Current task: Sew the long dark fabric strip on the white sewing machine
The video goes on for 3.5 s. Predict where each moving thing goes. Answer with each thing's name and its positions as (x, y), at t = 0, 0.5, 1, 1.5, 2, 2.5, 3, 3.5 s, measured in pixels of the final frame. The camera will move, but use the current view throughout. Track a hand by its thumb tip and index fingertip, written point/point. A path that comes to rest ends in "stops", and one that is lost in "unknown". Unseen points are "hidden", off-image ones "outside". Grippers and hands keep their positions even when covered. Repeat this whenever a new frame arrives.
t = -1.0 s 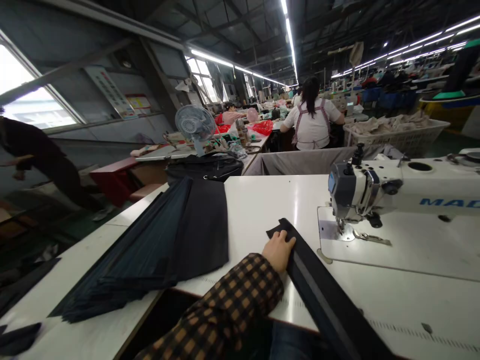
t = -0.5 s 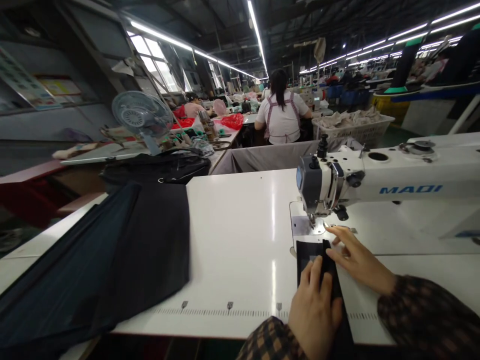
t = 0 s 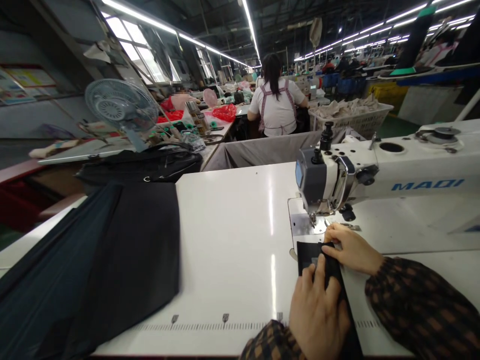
long dark fabric strip: (337, 280) (348, 328) (348, 324) (349, 333) (349, 332) (341, 310) (335, 290) (335, 290)
left hand: (340, 306)/(340, 288) (340, 300)/(340, 283) (316, 282)/(317, 267) (320, 282)/(317, 252) (324, 279)/(322, 252) (320, 259)/(319, 241) (317, 246)/(316, 232) (317, 238)/(317, 234)
right hand: (326, 245)/(330, 248) (338, 276)/(324, 258) (334, 275)/(324, 255) (336, 279)/(325, 255) (343, 287)/(327, 261) (337, 268)/(318, 244) (330, 253)/(315, 232) (329, 252)/(316, 234)

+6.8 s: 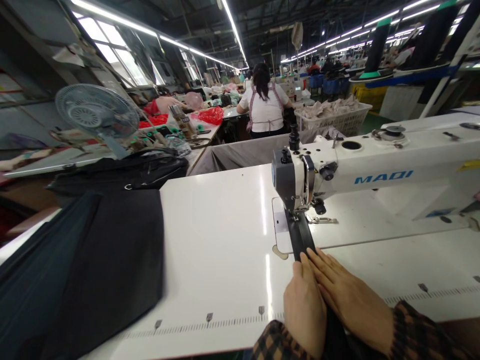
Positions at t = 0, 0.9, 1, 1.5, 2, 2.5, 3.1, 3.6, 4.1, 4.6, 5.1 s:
long dark fabric strip: (334, 325) (311, 302) (312, 301) (319, 302) (325, 303) (314, 282) (315, 283) (313, 277) (311, 269) (310, 265) (305, 248)
left hand: (308, 284)/(306, 257) (299, 265)/(308, 246) (298, 264)/(306, 243) (302, 258)/(307, 238) (299, 262)/(302, 248) (301, 254)/(308, 240) (304, 254)/(304, 235) (302, 252)/(303, 232) (299, 254)/(302, 232) (299, 250)/(303, 232) (302, 259)/(306, 239)
right hand: (322, 286)/(304, 263) (317, 287)/(306, 261) (316, 281)/(305, 257) (316, 267)/(303, 245) (320, 268)/(303, 247) (322, 261)/(310, 242) (313, 257)/(303, 238) (311, 259)/(301, 238) (315, 262)/(301, 241) (316, 259)/(302, 240) (316, 270)/(306, 248)

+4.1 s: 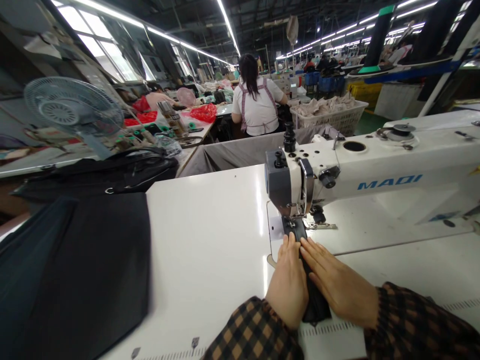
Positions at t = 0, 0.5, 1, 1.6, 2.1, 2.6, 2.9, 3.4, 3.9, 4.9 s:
long dark fabric strip: (311, 285) (310, 280) (304, 260) (304, 252) (301, 248) (303, 254) (302, 255) (301, 254) (299, 239) (302, 242)
left hand: (297, 266)/(301, 242) (297, 262)/(302, 241) (301, 274)/(305, 250) (298, 290)/(307, 287) (305, 290)/(307, 289) (308, 273)/(305, 246) (308, 276)/(301, 242) (306, 267)/(304, 241) (297, 271)/(303, 251) (299, 261)/(304, 247)
right hand: (315, 276)/(299, 253) (316, 272)/(300, 251) (316, 286)/(304, 261) (322, 293)/(314, 289) (321, 291)/(311, 288) (322, 291)/(307, 286) (317, 263)/(305, 244) (313, 259)/(299, 244) (317, 268)/(303, 261) (313, 270)/(306, 272)

